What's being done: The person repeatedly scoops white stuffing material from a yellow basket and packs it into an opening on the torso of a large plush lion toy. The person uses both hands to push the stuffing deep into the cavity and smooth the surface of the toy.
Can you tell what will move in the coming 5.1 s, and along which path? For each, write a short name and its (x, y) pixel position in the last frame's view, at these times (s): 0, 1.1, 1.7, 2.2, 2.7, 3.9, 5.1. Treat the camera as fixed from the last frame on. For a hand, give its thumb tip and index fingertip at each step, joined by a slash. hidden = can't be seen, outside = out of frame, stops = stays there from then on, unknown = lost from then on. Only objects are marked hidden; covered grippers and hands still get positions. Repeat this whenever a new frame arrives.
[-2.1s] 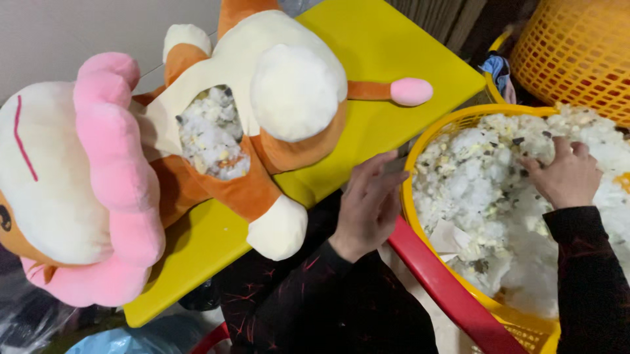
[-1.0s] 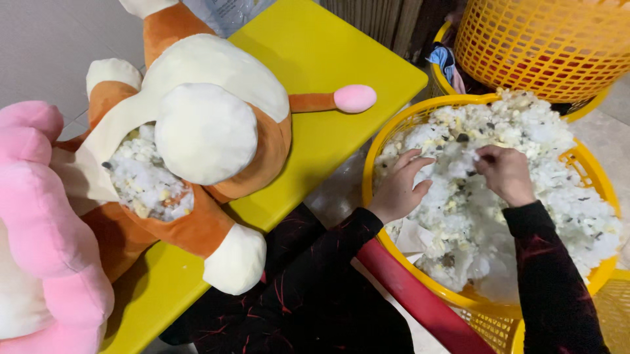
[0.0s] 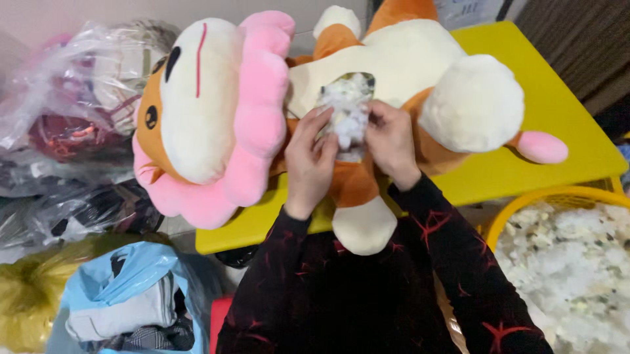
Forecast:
clump of white stuffing: (346, 116) (329, 103) hidden hidden hidden hidden hidden
clump of white stuffing: hidden hidden hidden hidden (608, 295) (358, 129) (330, 100)
left hand: (332, 138)/(331, 111) (332, 153)/(332, 121) (451, 234)/(476, 216) (575, 305)/(600, 297) (609, 313)/(629, 295) (335, 122)/(333, 113) (342, 132)/(323, 109)
right hand: (359, 121)/(354, 112) (335, 96)/(336, 91) (545, 268)/(549, 255) (540, 298)/(545, 285) (610, 302)/(616, 284) (364, 140)/(368, 123) (341, 112)/(331, 100)

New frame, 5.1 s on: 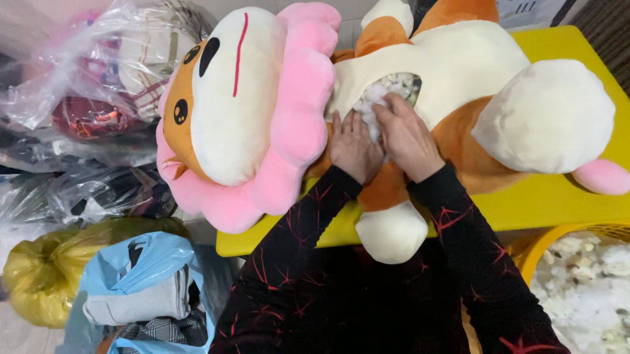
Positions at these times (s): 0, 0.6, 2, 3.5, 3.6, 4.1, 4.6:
clump of white stuffing: (372, 106) (379, 120) (371, 130) hidden hidden hidden hidden
clump of white stuffing: hidden hidden hidden hidden hidden (614, 300) outside
left hand: (380, 141)/(360, 114) (356, 158)/(353, 146) (358, 169)/(349, 157) outside outside outside outside
right hand: (385, 122)/(376, 107) (403, 137)/(409, 99) (379, 161)/(372, 133) outside outside (606, 314)/(604, 296) outside

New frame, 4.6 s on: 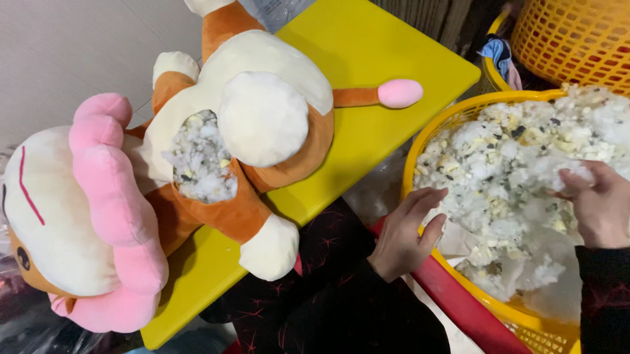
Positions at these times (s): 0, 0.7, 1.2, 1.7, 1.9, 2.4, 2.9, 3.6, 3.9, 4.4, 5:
clump of white stuffing: (565, 177) (248, 190) (179, 150) (196, 155) (191, 164) hidden hidden hidden hidden hidden hidden
left hand: (443, 220)/(444, 193) (229, 212)/(227, 200) (181, 186)/(154, 173) (186, 186)/(168, 174) (179, 192)/(157, 181) (200, 209)/(167, 189) (217, 200)/(196, 189) (196, 186)/(182, 163) (171, 122)/(144, 88) (184, 108)/(130, 66) (192, 158)/(190, 149)
right hand: (565, 175)/(570, 166) (254, 196)/(249, 185) (193, 144)/(184, 121) (207, 169)/(201, 169) (201, 169)/(188, 165) (168, 156)/(203, 176) (187, 167)/(199, 145) (304, 220)/(293, 189) (422, 198)/(419, 175) (488, 179)/(496, 156) (479, 204)/(482, 176)

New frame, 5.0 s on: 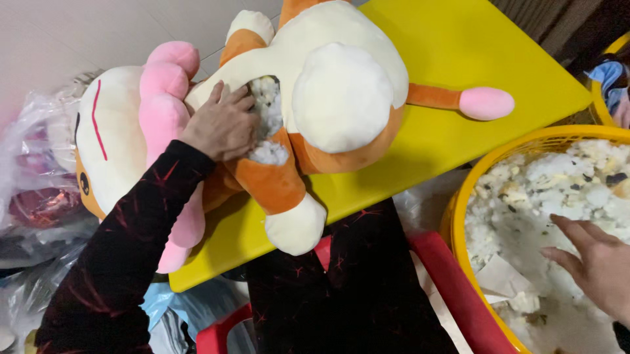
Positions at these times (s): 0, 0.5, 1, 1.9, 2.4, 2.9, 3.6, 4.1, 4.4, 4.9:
clump of white stuffing: hidden hidden hidden (592, 221) (613, 266) (540, 230) (253, 107) (254, 101) (258, 91) hidden
left hand: (249, 132)/(248, 123) (243, 145)/(235, 144) (297, 190)/(290, 179) (474, 310)/(489, 271) (616, 269)/(624, 240) (533, 231)/(537, 220) (237, 100)/(238, 80) (262, 127)/(253, 114) (262, 127)/(265, 124) (277, 171)/(277, 163)
right hand: (548, 253)/(561, 222) (528, 264)/(537, 217) (565, 273)/(579, 234) (605, 228)/(604, 216) outside/(625, 274) (627, 270)/outside (263, 115)/(250, 102) (265, 107)/(250, 92) (306, 181)/(277, 157) (519, 257)/(525, 222)

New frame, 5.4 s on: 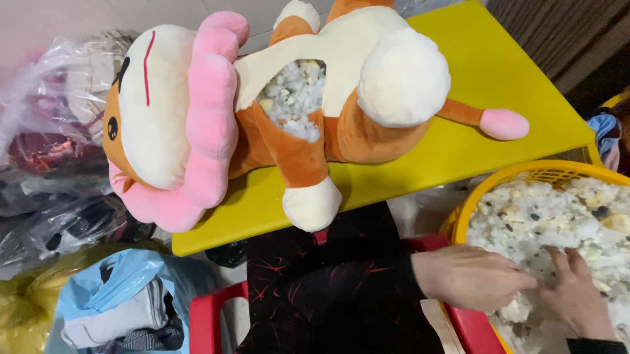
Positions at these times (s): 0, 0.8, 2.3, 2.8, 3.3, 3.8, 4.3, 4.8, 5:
clump of white stuffing: hidden (595, 295) (382, 176) (306, 79) (318, 79) (312, 82) stops
clump of white stuffing: hidden hidden hidden hidden hidden hidden (538, 225) (587, 239) (522, 236)
left hand: (506, 300)/(522, 292) (564, 289)/(574, 272) (365, 173)/(383, 152) (284, 93)/(287, 82) (302, 80)/(302, 82) (326, 119)/(333, 88) (491, 228)/(514, 214) (586, 264)/(565, 194) (499, 258)/(507, 203)
right hand: (535, 279)/(548, 247) (628, 296)/outside (391, 192)/(379, 153) (320, 98)/(309, 57) (328, 114)/(321, 101) (596, 257)/(612, 232) (527, 228)/(530, 216) (604, 249)/(606, 229) (525, 237)/(524, 215)

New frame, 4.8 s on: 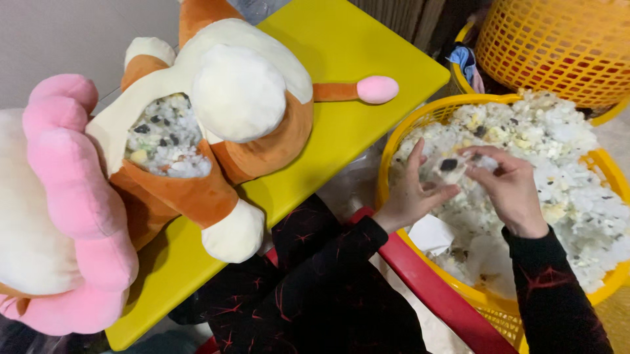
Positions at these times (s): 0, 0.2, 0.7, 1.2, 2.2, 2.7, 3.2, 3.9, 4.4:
clump of white stuffing: (453, 169) (399, 192) (156, 126) (169, 126) (168, 119) stops
clump of white stuffing: hidden hidden hidden hidden hidden hidden (474, 156) (480, 154) (388, 195)
left hand: (458, 191)/(426, 139) (391, 219)/(377, 170) (146, 149)/(123, 112) (190, 146)/(165, 129) (187, 115)/(165, 95) (259, 207)/(257, 193) (418, 205)/(421, 187) (417, 187)/(418, 171) (390, 227)/(362, 161)
right hand: (468, 171)/(464, 154) (405, 191)/(396, 172) (155, 110)/(133, 90) (179, 122)/(153, 111) (296, 201)/(271, 189) (470, 171)/(471, 150) (473, 160)/(470, 155) (485, 155)/(487, 149) (397, 196)/(387, 184)

